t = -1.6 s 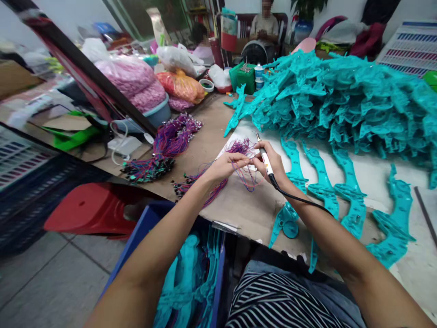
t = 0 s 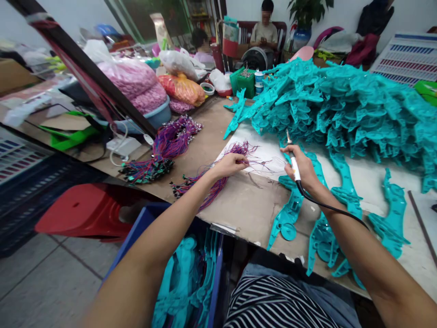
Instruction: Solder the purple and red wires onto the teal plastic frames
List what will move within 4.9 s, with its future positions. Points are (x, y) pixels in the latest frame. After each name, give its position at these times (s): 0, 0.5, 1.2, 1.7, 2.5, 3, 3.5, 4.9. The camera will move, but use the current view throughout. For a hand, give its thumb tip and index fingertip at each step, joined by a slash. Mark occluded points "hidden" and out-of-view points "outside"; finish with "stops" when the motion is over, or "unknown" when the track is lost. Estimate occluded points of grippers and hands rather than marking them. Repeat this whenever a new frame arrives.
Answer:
white soldering iron: (294, 166) (287, 159) (405, 191) (335, 173) (329, 205) (354, 252) (348, 252) (362, 249)
purple and red wire pair: (262, 166) (252, 153) (305, 179) (293, 186) (295, 188) (297, 179) stops
left hand: (249, 165)/(249, 167) (234, 141)/(236, 139) (271, 178)/(270, 174) (286, 207)/(280, 210) (289, 202)/(290, 206) (292, 200)/(291, 201) stops
right hand: (287, 167)/(281, 152) (271, 155)/(273, 145) (353, 183)/(363, 166) (318, 165)/(314, 161) (309, 188)/(304, 184) (325, 224)/(319, 217) (319, 225)/(314, 216) (331, 220)/(329, 208)

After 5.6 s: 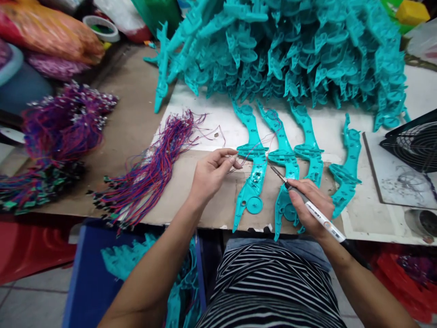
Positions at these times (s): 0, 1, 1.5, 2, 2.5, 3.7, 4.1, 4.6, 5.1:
white soldering iron: (318, 215) (303, 229) (303, 230) (306, 230) (312, 220) (321, 216) (323, 213) (303, 200) (330, 198)
purple and red wire pair: (255, 148) (269, 160) (268, 160) (269, 160) (267, 160) (233, 140) (244, 161) stops
teal plastic frame: (255, 161) (255, 161) (255, 161) (255, 161) (255, 161) (247, 169) (247, 166) (246, 166) (241, 160)
left hand: (239, 158)/(239, 155) (251, 179)/(250, 183) (251, 180)/(250, 182) (251, 180)/(250, 183) (251, 180)/(249, 184) (224, 130)/(229, 126) (254, 181)/(242, 163) (262, 219)/(240, 190) (239, 219)/(229, 189)
right hand: (290, 192)/(284, 182) (277, 207)/(269, 200) (278, 208)/(270, 201) (280, 207)/(273, 199) (288, 200)/(286, 182) (301, 195)/(300, 182) (302, 193)/(301, 179) (285, 187)/(286, 172) (313, 186)/(316, 168)

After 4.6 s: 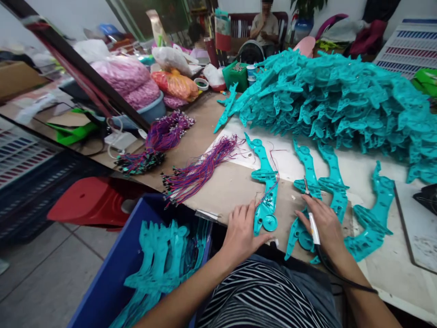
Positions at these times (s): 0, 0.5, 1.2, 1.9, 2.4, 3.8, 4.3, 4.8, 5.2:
white soldering iron: (313, 226) (342, 231) (341, 242) (347, 227) (347, 230) (342, 231) (343, 229) (343, 229) (346, 231)
purple and red wire pair: hidden hidden hidden (198, 161) (203, 113) (203, 115) (207, 94) (210, 109) (201, 129)
left hand: (271, 233)/(259, 200) (252, 226)/(250, 197) (201, 180)/(203, 181) (186, 171)/(184, 180) (183, 80)/(194, 91) (188, 49)/(193, 71) (183, 37)/(188, 45) (188, 51)/(197, 54) (188, 77)/(194, 77)
right hand: (299, 209)/(301, 196) (325, 214)/(331, 198) (325, 222)/(335, 204) (332, 209)/(342, 194) (332, 209)/(339, 198) (334, 211)/(336, 198) stops

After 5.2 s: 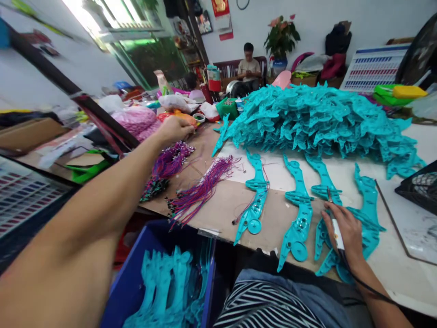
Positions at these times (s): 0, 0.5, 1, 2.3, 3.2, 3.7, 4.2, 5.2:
white soldering iron: (337, 232) (362, 198) (322, 204) (316, 182) (325, 217) (325, 219) (322, 220) outside
purple and red wire pair: (199, 157) (205, 136) (282, 158) (300, 190) (301, 201) (299, 201) (300, 197) (307, 196)
left hand: (188, 121)/(192, 120) (184, 105)/(191, 112) (273, 151)/(271, 146) (302, 205)/(306, 203) (304, 205)/(299, 200) (297, 208)/(299, 206) (301, 214)/(300, 217) (312, 218)/(300, 217)
right hand: (325, 215)/(325, 205) (329, 171)/(337, 160) (280, 185)/(290, 168) (305, 173)/(297, 170) (304, 205)/(308, 195) (305, 207)/(308, 198) (302, 208)/(303, 198) outside

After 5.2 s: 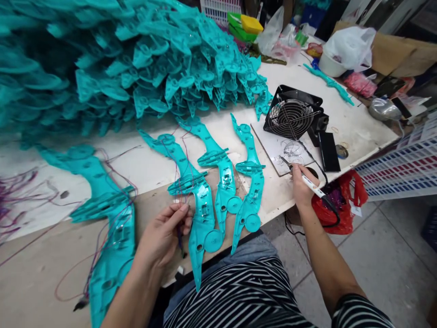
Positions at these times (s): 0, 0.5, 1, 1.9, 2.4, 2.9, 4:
white soldering iron: (309, 183) (307, 183) (318, 180) (255, 238) (256, 241) (259, 234) (264, 222)
small round flux tin: (311, 173) (311, 173) (311, 173) (311, 173) (311, 173) (311, 173) (245, 199)
left hand: (197, 209)/(188, 212) (197, 207)/(187, 210) (192, 204)/(186, 209) (200, 206)/(201, 208) (200, 206)/(201, 208) (200, 206)/(200, 208) (192, 205)/(193, 207)
right hand: (295, 165)/(290, 164) (292, 164)/(287, 165) (300, 162)/(295, 161) (229, 222)/(217, 221) (229, 224)/(217, 223) (234, 215)/(222, 212) (242, 214)/(251, 190)

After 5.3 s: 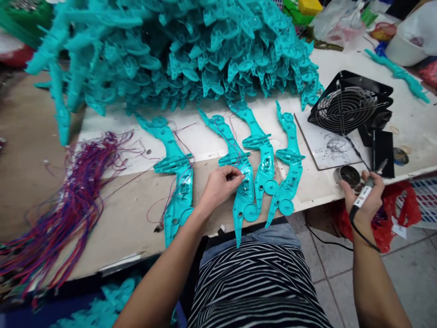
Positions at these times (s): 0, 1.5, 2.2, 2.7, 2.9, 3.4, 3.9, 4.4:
white soldering iron: (363, 194) (307, 213) (271, 182) (287, 216) (299, 232) (296, 232) (294, 237) (295, 237)
left hand: (242, 177)/(241, 180) (243, 181)/(242, 182) (239, 179)/(235, 165) (239, 191)/(241, 192) stops
right hand: (341, 181)/(366, 172) (280, 191)/(273, 186) (249, 170)/(243, 159) (261, 201)/(254, 187) (269, 209)/(259, 208) (266, 210)/(257, 210) stops

